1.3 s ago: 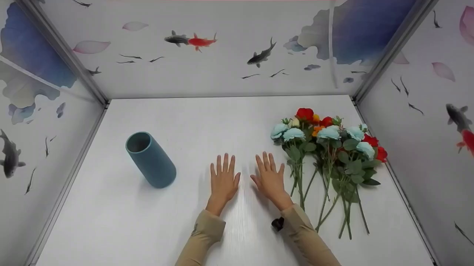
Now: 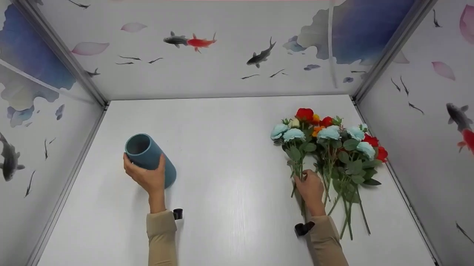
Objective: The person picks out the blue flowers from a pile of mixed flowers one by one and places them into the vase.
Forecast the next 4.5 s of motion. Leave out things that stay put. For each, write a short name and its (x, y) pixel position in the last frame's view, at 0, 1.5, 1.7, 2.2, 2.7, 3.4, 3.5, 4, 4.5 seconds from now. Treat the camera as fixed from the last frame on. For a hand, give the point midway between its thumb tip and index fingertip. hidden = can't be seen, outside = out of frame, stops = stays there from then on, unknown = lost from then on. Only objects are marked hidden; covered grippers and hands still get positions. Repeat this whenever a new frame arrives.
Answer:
teal ceramic vase: (152, 160) (164, 161) (170, 162) (184, 162) (196, 163) (210, 165) (211, 165) (216, 167) (221, 169)
light blue flower stem: (293, 150) (289, 140) (288, 137) (286, 133) (285, 131) (283, 127) (283, 126) (276, 125) (273, 123)
left hand: (149, 155) (164, 155) (169, 155) (184, 156) (197, 157) (211, 159) (212, 159) (217, 160) (223, 164)
right hand: (301, 176) (298, 165) (297, 162) (294, 161) (291, 159) (284, 157) (283, 157) (275, 157) (272, 155)

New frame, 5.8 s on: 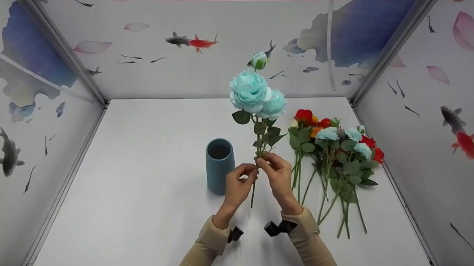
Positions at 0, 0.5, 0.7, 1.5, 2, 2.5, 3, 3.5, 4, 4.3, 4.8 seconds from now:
light blue flower stem: (260, 127) (259, 127) (253, 120) (204, 76) (197, 68) (196, 82) (201, 91) (205, 96) (206, 99) (207, 101) (213, 105)
left hand: (261, 170) (260, 170) (255, 163) (223, 125) (218, 115) (216, 125) (217, 132) (218, 137) (217, 139) stops
right hand: (261, 158) (264, 158) (273, 161) (321, 179) (326, 182) (325, 181) (325, 180) (332, 172) (327, 170) (328, 171) (328, 178)

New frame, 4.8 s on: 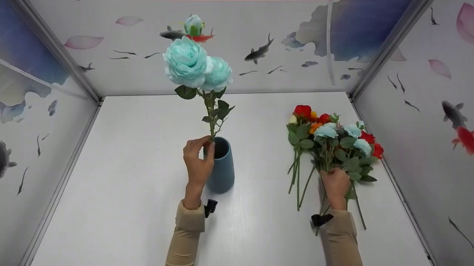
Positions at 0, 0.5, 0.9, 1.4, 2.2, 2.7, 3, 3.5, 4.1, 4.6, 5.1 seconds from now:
light blue flower stem: (210, 103) (208, 102) (208, 105) (211, 108) (207, 119) (209, 129) (209, 129) (206, 125) stops
light blue flower stem: (328, 147) (329, 147) (331, 147) (332, 147) (333, 147) (333, 148) (333, 147) (335, 146) (337, 137) (322, 130) (313, 129)
left hand: (218, 141) (217, 142) (217, 143) (219, 144) (220, 150) (218, 150) (217, 150) (213, 150) (236, 159) (243, 161) (245, 163)
right hand: (328, 175) (329, 178) (330, 177) (328, 177) (329, 178) (330, 178) (329, 178) (329, 173) (328, 163) (317, 158) (308, 157)

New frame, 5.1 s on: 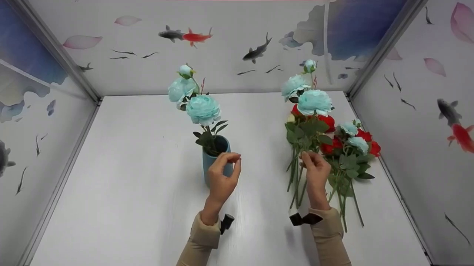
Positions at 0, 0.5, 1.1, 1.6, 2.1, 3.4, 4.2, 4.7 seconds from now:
light blue flower stem: (310, 126) (312, 126) (310, 124) (303, 122) (298, 121) (284, 122) (277, 125) (275, 126)
left hand: (244, 160) (245, 160) (246, 160) (247, 161) (251, 161) (262, 166) stops
right hand: (306, 154) (304, 154) (299, 152) (293, 151) (288, 151) (275, 152) (269, 154) (267, 155)

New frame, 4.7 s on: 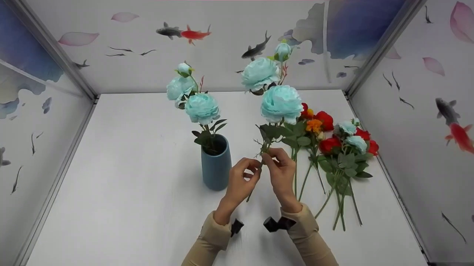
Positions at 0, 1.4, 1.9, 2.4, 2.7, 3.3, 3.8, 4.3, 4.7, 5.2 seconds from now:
light blue flower stem: (274, 125) (268, 125) (264, 124) (261, 123) (259, 121) (251, 117) (244, 113) (239, 108) (231, 103) (213, 93)
left hand: (264, 168) (262, 168) (260, 166) (258, 165) (257, 164) (253, 162) (248, 158) (245, 155) (239, 149) (230, 140)
right hand: (266, 154) (264, 155) (265, 154) (267, 154) (271, 156) (278, 159) (291, 166) (300, 168) (310, 171) (316, 174)

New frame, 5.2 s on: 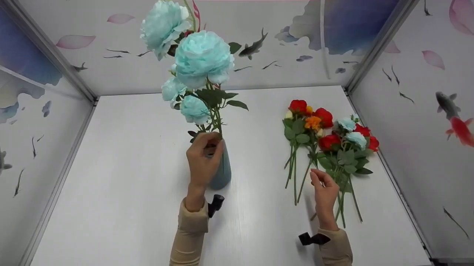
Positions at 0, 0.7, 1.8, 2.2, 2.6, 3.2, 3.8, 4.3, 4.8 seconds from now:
light blue flower stem: (207, 93) (186, 81) (174, 73) (181, 76) (183, 78) (188, 82) (193, 84) stops
left hand: (226, 140) (215, 129) (208, 117) (208, 118) (209, 120) (209, 123) (210, 126) stops
right hand: (314, 171) (314, 173) (316, 175) (316, 175) (319, 175) (330, 178) (337, 180) (341, 181) (341, 179)

